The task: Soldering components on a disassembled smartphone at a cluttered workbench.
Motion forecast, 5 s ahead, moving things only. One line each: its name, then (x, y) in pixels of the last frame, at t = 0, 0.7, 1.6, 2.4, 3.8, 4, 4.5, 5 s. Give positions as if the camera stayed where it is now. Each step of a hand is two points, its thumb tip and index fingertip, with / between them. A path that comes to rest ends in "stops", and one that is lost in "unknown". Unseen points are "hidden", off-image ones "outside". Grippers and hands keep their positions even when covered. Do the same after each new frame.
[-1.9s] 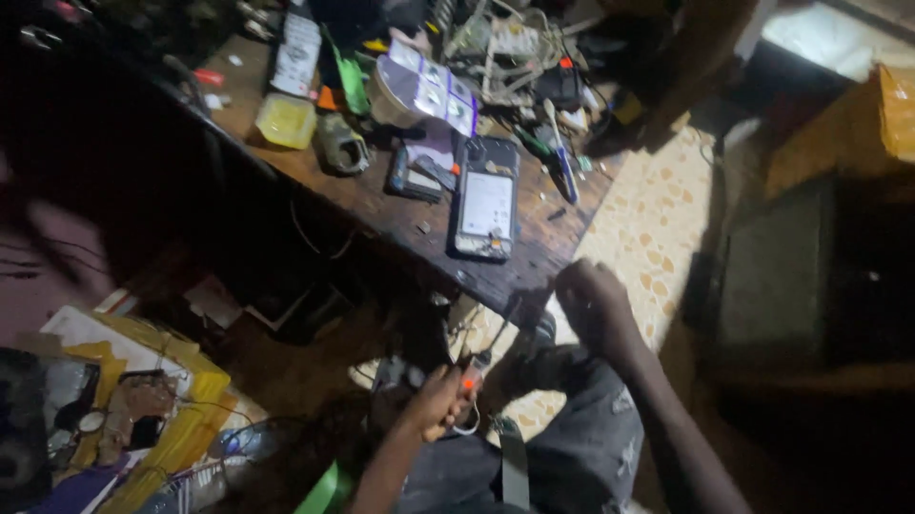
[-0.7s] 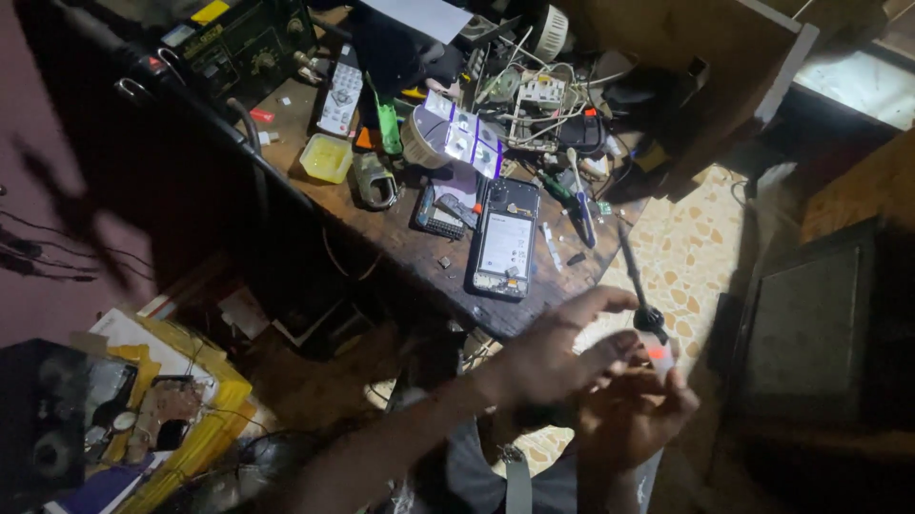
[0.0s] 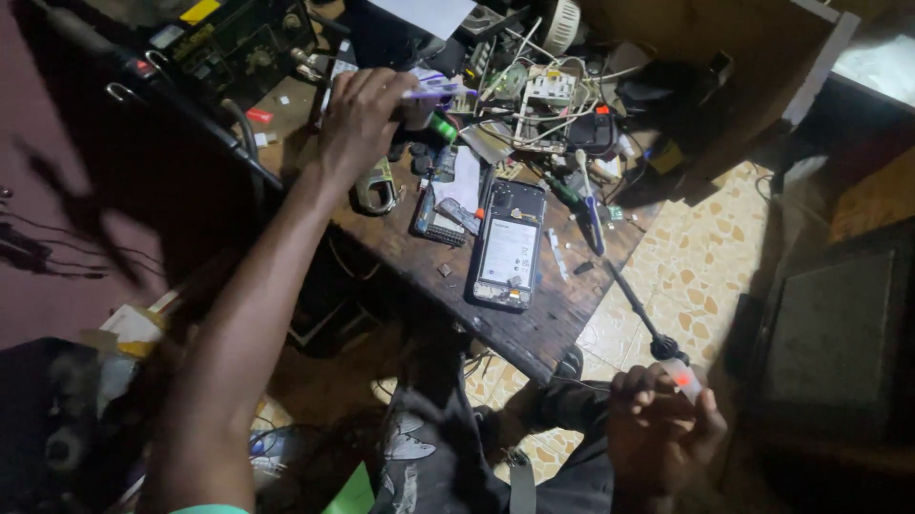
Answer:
soldering iron with translucent handle: (676, 370) (660, 376) (662, 389) (668, 399) (652, 395) (651, 394) (653, 397) (654, 402)
purple and white blister card: (436, 91) (450, 124) (450, 124) (450, 124) (447, 117) (448, 115) (466, 135) (466, 135)
round white ribbed plastic housing: (407, 103) (358, 94) (376, 105) stops
small black keypad phone: (442, 217) (442, 217) hidden (437, 194) (434, 163) (436, 162) (437, 179) (424, 185)
white paper slip: (459, 178) (459, 178) (459, 178) (455, 187) (472, 151) (474, 149) (461, 178) (457, 187)
left hand: (382, 112)/(415, 82) (402, 129)/(404, 96) (476, 220)/(451, 151) (445, 235)/(447, 167) (411, 166)/(416, 149) (416, 158)/(418, 148) (459, 209)/(446, 175) (437, 203)/(443, 164)
right hand: (708, 394)/(659, 393) (697, 404)/(651, 403) (698, 415)/(663, 422) (706, 427)/(670, 434) (690, 421)/(656, 421) (691, 420)/(660, 428) (694, 426)/(658, 416) (698, 432)/(667, 427)

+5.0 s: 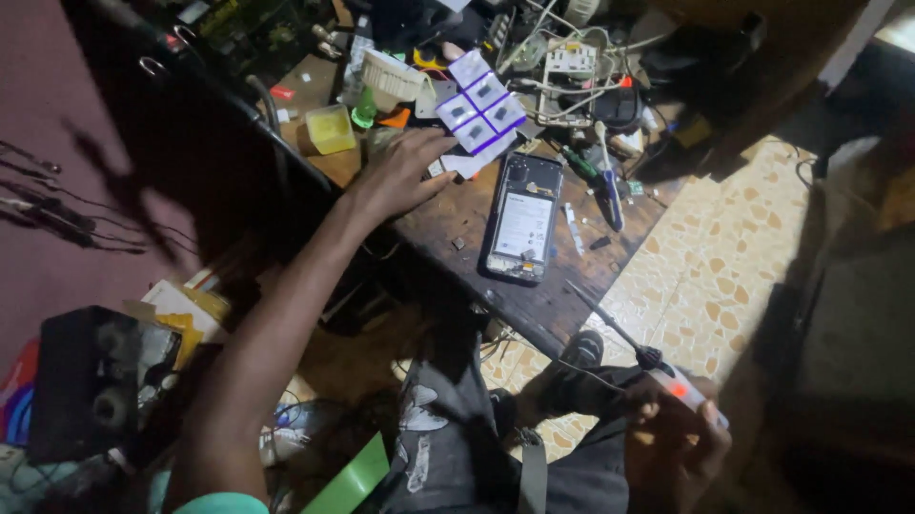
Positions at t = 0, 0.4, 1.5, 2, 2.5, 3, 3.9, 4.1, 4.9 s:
soldering iron with translucent handle: (665, 374) (652, 369) (584, 376) (559, 384) (559, 347) (673, 273) (630, 217) stops
left hand: (451, 176)/(458, 136) (435, 212)/(431, 203) (535, 424)/(545, 420) (519, 415)/(521, 421) (518, 383)/(521, 381) (512, 247)/(503, 246) (513, 241)/(514, 240) stops
right hand: (710, 405)/(678, 399) (694, 399)/(661, 386) (575, 429)/(592, 413) (541, 442)/(561, 414) (549, 396)/(569, 372) (708, 270)/(687, 265) (653, 199)/(638, 212) stops

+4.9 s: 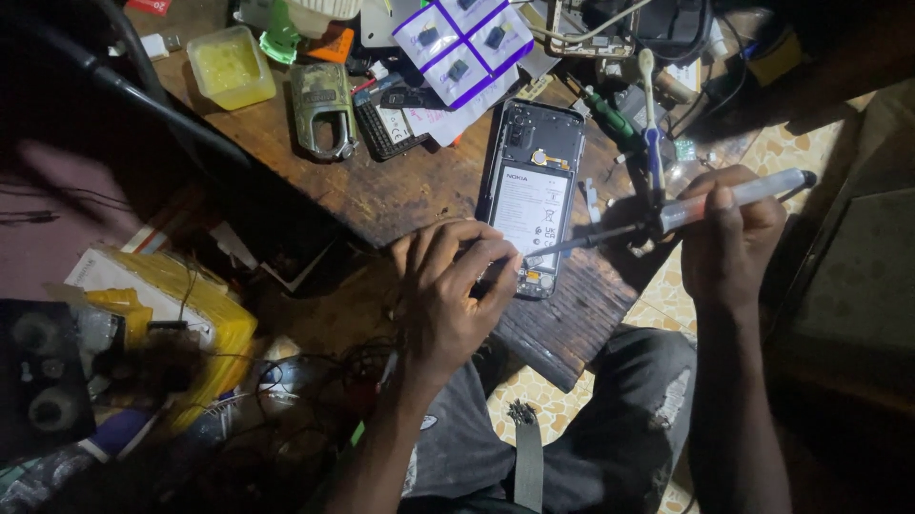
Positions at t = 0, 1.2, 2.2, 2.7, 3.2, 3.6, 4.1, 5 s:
soldering iron with translucent handle: (678, 213) (676, 216) (681, 216) (697, 220) (692, 217) (692, 225) (684, 233) (680, 232)
left hand: (511, 257)/(512, 255) (511, 258)/(511, 258) (511, 259)/(508, 264) (500, 268)/(497, 270) (506, 268)/(501, 265) (515, 268)/(515, 268) stops
right hand: (717, 198)/(690, 207) (716, 195)/(692, 207) (724, 199)/(699, 207) (739, 202)/(716, 210) (734, 199)/(712, 206) (734, 206)/(708, 212) (729, 213)/(698, 219) (724, 212)/(696, 219)

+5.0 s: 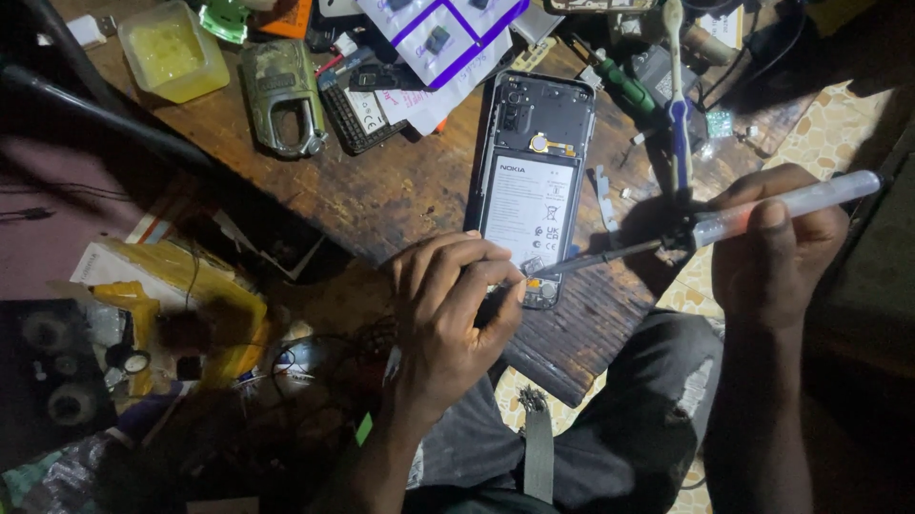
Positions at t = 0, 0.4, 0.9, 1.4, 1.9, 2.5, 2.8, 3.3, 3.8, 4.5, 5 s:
soldering iron with translucent handle: (709, 227) (711, 227) (709, 228) (720, 227) (746, 217) (771, 303) (773, 330) outside outside outside hidden
left hand: (517, 278)/(514, 278) (516, 277)/(514, 278) (517, 277)/(514, 278) (422, 236)/(416, 238) (376, 246)/(374, 235) (484, 305)/(492, 270) (502, 301)/(551, 275) (514, 290)/(541, 278) (523, 289)/(539, 267) (521, 320)/(524, 295) (510, 397)/(502, 369)
right hand: (766, 204)/(729, 209) (768, 204)/(732, 211) (769, 204)/(729, 209) (782, 203)/(743, 208) (825, 207)/(787, 205) (802, 324)/(799, 308) (805, 355)/(795, 330) outside outside outside (529, 326)/(515, 317)

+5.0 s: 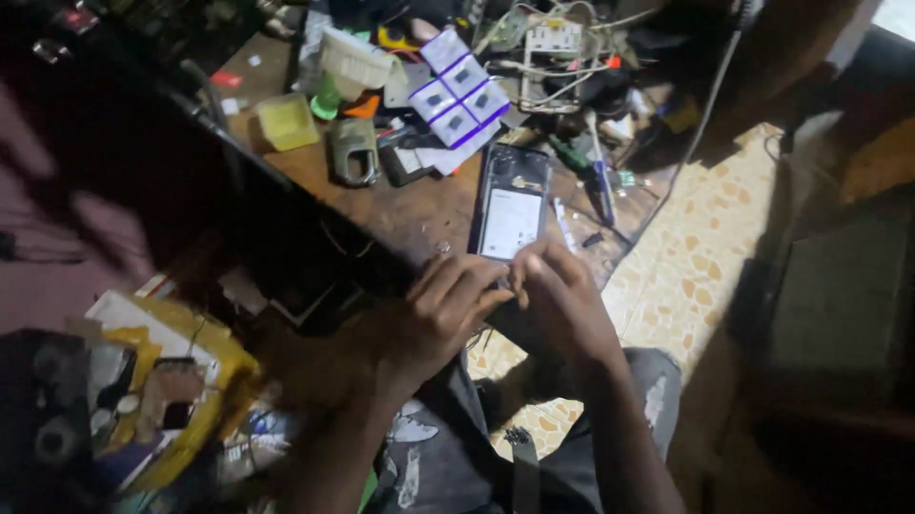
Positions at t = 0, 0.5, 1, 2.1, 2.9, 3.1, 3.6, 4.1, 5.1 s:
tiny square metal phone component: hidden (502, 339) (502, 382) (527, 450) (535, 466) (535, 462) (534, 456) (525, 459) (542, 459)
left hand: (515, 290)/(510, 270) (500, 344)/(500, 327) (498, 392)/(494, 371) (520, 460)/(519, 441) (531, 480)/(533, 469) (534, 479)/(533, 468) (527, 466)/(526, 459) (515, 467)/(515, 465) (536, 469)/(528, 458)
right hand: (524, 256)/(514, 258) (503, 340)/(503, 329) (509, 411)/(517, 383) (527, 456)/(534, 433) (535, 472)/(546, 456) (534, 474)/(548, 460) (538, 465)/(551, 454) (542, 467)/(545, 456) (568, 466)/(560, 459)

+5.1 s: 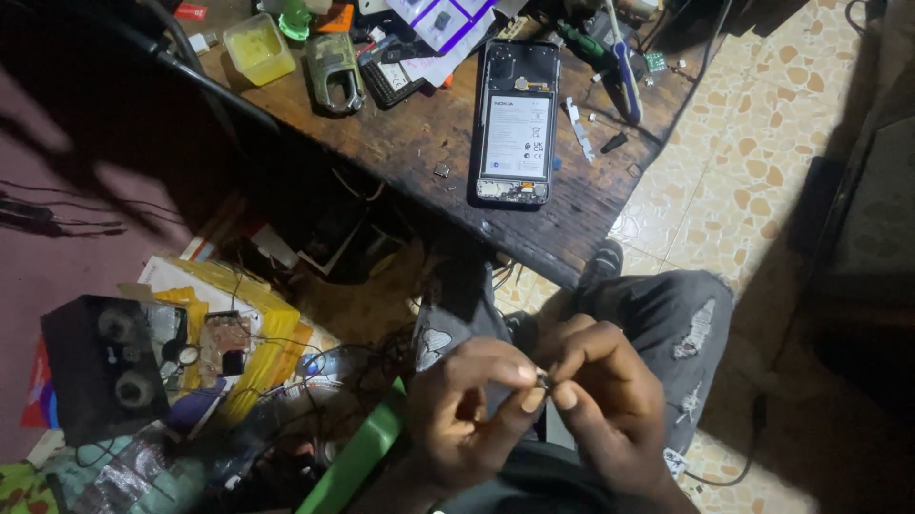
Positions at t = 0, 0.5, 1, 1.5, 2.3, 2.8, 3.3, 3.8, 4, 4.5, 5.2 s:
tiny square metal phone component: (545, 383) (546, 379) (542, 383) (553, 394) (559, 394) (565, 388) (568, 402) (568, 401) (571, 399) (577, 397) (568, 407)
left hand: (532, 393)/(522, 382) (536, 386)/(526, 378) (533, 394)/(520, 385) (545, 402)/(536, 400) (557, 395)/(543, 391) (561, 392)/(546, 389) (560, 407)/(549, 397) (564, 407)/(549, 395) (569, 403)/(556, 394) (573, 400)/(560, 392) (561, 416)/(549, 398)
right hand: (566, 388)/(560, 382) (560, 389)/(560, 375) (558, 393)/(559, 381) (567, 401)/(567, 393) (568, 400)/(576, 393) (575, 395)/(579, 390) (584, 405)/(587, 400) (580, 407)/(586, 403) (586, 408)/(589, 404) (589, 405)/(587, 404) (579, 416)/(584, 408)

